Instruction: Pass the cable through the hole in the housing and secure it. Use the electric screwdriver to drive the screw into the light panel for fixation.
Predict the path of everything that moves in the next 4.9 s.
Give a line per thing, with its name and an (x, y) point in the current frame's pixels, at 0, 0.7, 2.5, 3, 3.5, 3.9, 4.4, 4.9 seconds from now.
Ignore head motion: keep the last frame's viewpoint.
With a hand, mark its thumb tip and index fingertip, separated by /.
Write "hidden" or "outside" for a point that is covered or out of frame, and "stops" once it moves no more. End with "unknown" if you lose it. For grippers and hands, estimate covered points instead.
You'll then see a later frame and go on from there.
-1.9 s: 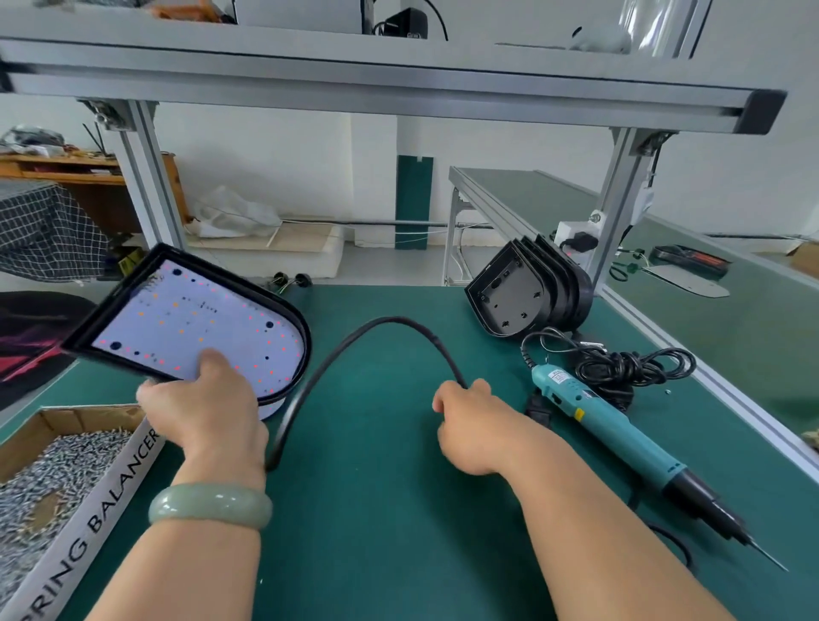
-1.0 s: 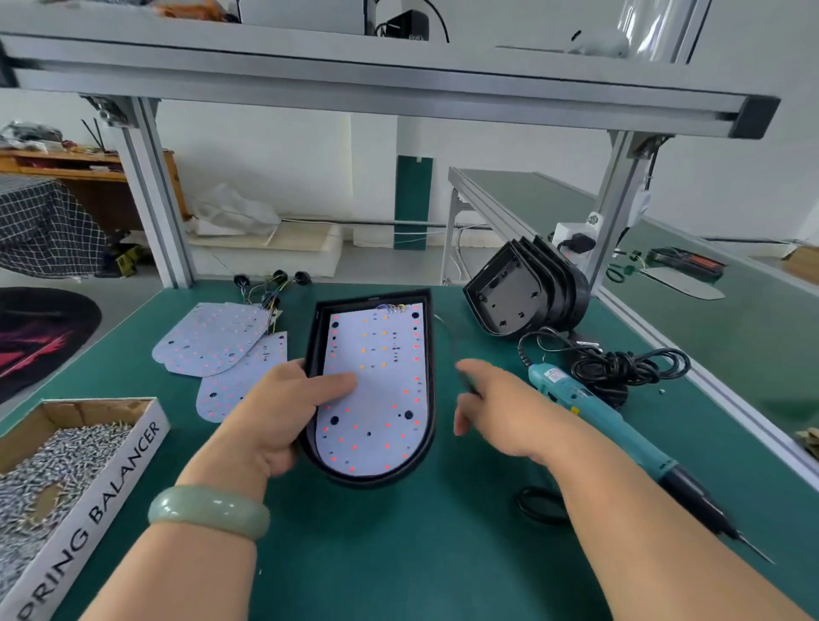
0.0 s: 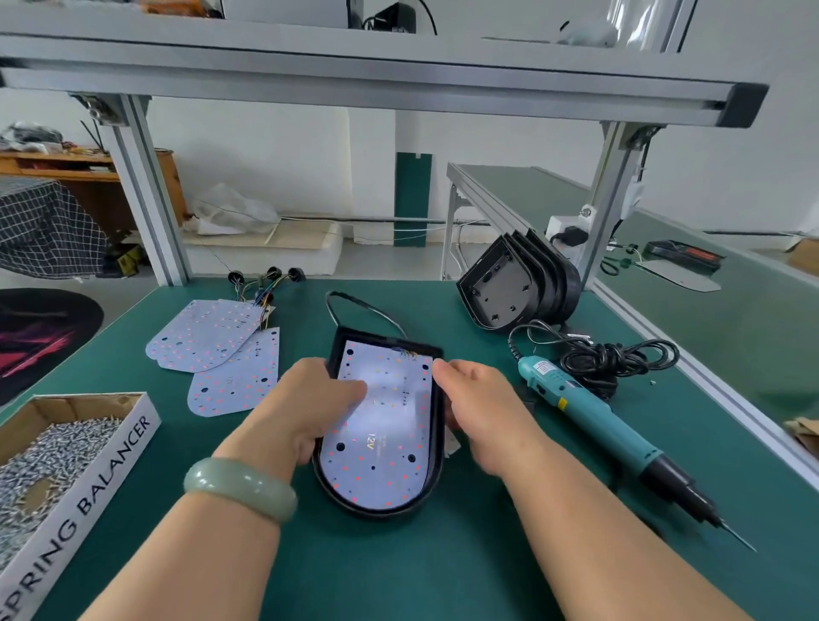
black housing with wired LED panel: (380, 423) (403, 419) (423, 425) stops
teal electric screwdriver: (614, 435) (614, 435) hidden (597, 347) (602, 357) (594, 360) (591, 359) (590, 367)
small silver screw: hidden hidden hidden hidden hidden (425, 383) (432, 386) (444, 382)
left hand: (378, 385)/(363, 391) (383, 351)/(386, 363) unknown

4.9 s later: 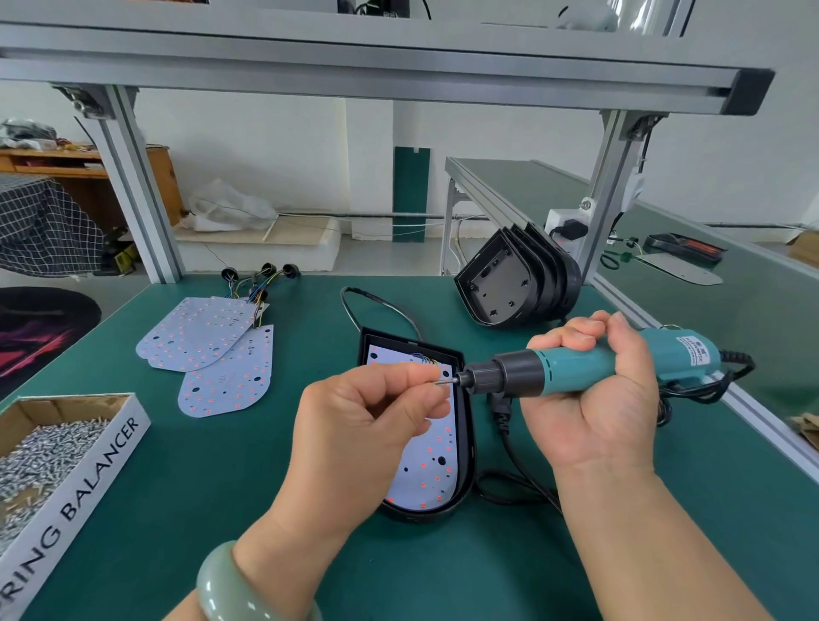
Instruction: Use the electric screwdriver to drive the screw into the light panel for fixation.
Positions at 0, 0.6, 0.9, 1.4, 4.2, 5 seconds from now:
black housing with wired LED panel: (429, 442) (429, 442) (418, 428) (420, 429) (424, 444) (424, 444)
teal electric screwdriver: (591, 365) (616, 361) (618, 356) (600, 324) (637, 361) (622, 361)
small silver screw: (439, 382) (440, 366) (452, 383) (460, 390) hidden hidden
left hand: (436, 386)/(447, 363) (388, 332)/(360, 300) (421, 393)/(386, 396) (414, 396)/(379, 388) (140, 349)/(159, 329) (383, 372)/(409, 357)
right hand: (603, 307)/(601, 318) (618, 304)/(620, 321) (594, 310)/(600, 323) (552, 299)/(567, 303) (615, 307)/(617, 327) (620, 302)/(616, 323)

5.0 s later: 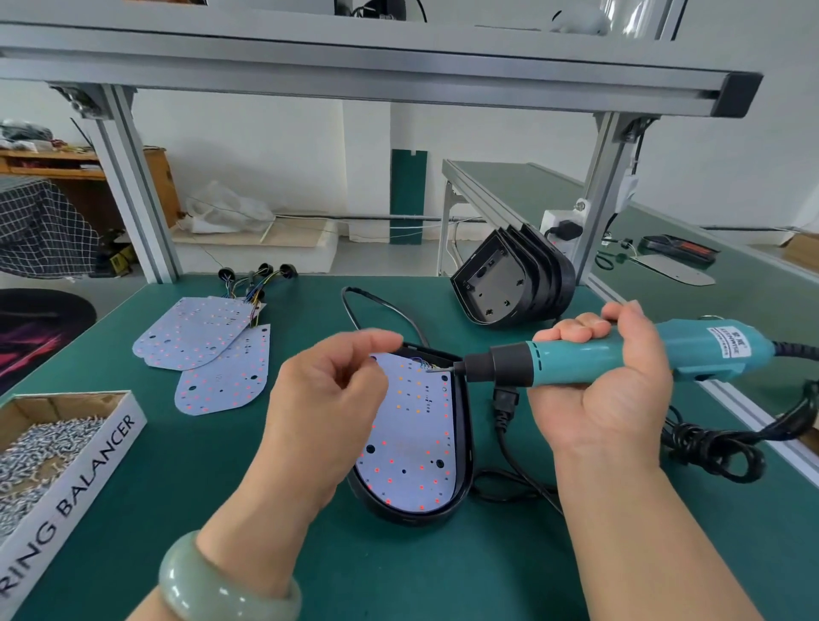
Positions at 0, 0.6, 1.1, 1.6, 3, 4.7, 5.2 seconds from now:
teal electric screwdriver: (614, 356) (604, 355) (603, 355) (611, 353) (531, 338) (599, 347) (597, 350)
small silver screw: hidden (427, 372) (426, 372) (432, 398) (404, 474) hidden hidden
left hand: (379, 367)/(404, 352) (409, 360)/(426, 381) (409, 359)/(420, 385) (357, 343)/(338, 333) (386, 423)/(351, 426) (54, 372)/(76, 368) (334, 337)/(345, 323)
right hand: (612, 298)/(608, 318) (609, 296)/(604, 313) (598, 296)/(603, 318) (589, 299)/(601, 320) (457, 328)/(473, 338) (558, 304)/(573, 318) (556, 303)/(566, 316)

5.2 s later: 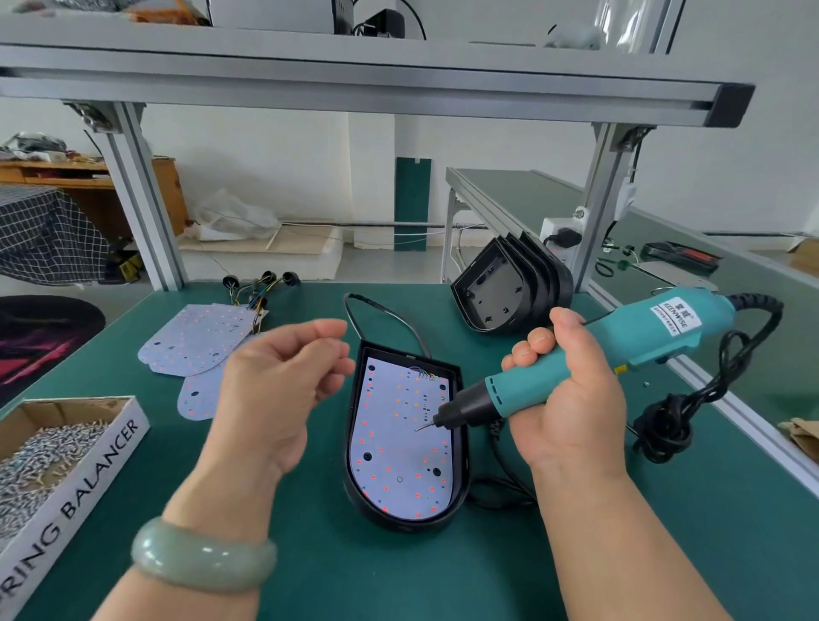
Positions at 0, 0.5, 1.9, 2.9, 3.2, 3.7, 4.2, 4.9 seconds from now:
teal electric screwdriver: (589, 357) (601, 361) (609, 368) (612, 372) (617, 371) (607, 367) (605, 367) (599, 369)
left hand: (331, 344)/(341, 331) (374, 377)/(381, 356) (352, 344)/(354, 339) (434, 455)/(443, 459) (412, 416)/(418, 425) (393, 364)/(410, 364) (415, 370)/(434, 380) (419, 373)/(428, 379)
right hand: (549, 311)/(558, 324) (597, 306)/(594, 321) (621, 310)/(611, 327) (602, 315)/(605, 339) (603, 316)/(609, 337) (613, 310)/(603, 329) stops

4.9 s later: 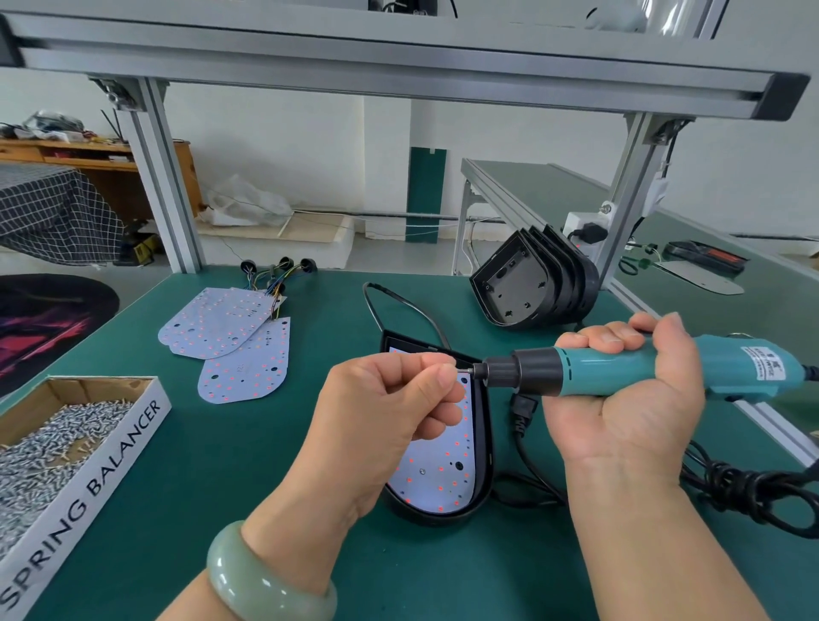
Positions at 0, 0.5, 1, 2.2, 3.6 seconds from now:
black housing with wired LED panel: (442, 446) (433, 428) (437, 428) (436, 431) (389, 407)
teal electric screwdriver: (637, 369) (623, 351) (551, 301) (478, 250) (643, 397)
small silver screw: (458, 370) (440, 368) (406, 367) (393, 367) hidden
left hand: (449, 365)/(459, 372) (416, 401)/(403, 410) (402, 419)/(388, 424) (403, 418)/(380, 422) (368, 410)/(366, 414)
right hand: (655, 310)/(643, 329) (608, 295)/(614, 319) (510, 265)/(523, 277) (419, 238)/(437, 250) (594, 385)/(606, 377)

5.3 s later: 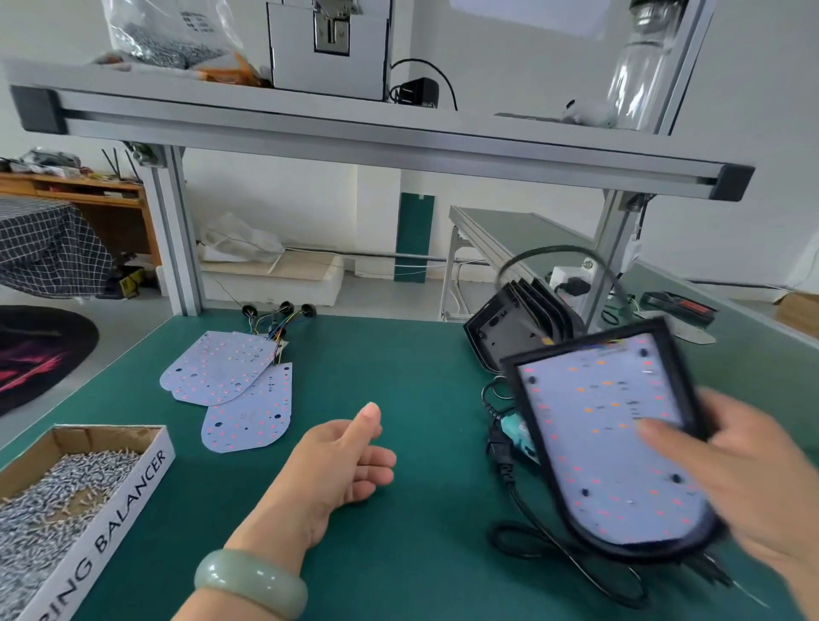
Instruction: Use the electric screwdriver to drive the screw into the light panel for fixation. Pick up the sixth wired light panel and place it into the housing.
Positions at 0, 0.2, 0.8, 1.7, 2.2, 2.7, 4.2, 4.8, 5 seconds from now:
empty black plastic housing: (504, 328) (504, 328) (504, 328) (504, 328) (504, 328) (502, 332) (419, 392) (415, 395) (413, 397)
white wired LED light panel: (223, 366) (223, 366) (223, 366) (223, 366) (223, 366) (223, 366) (250, 366) (411, 447) (494, 473)

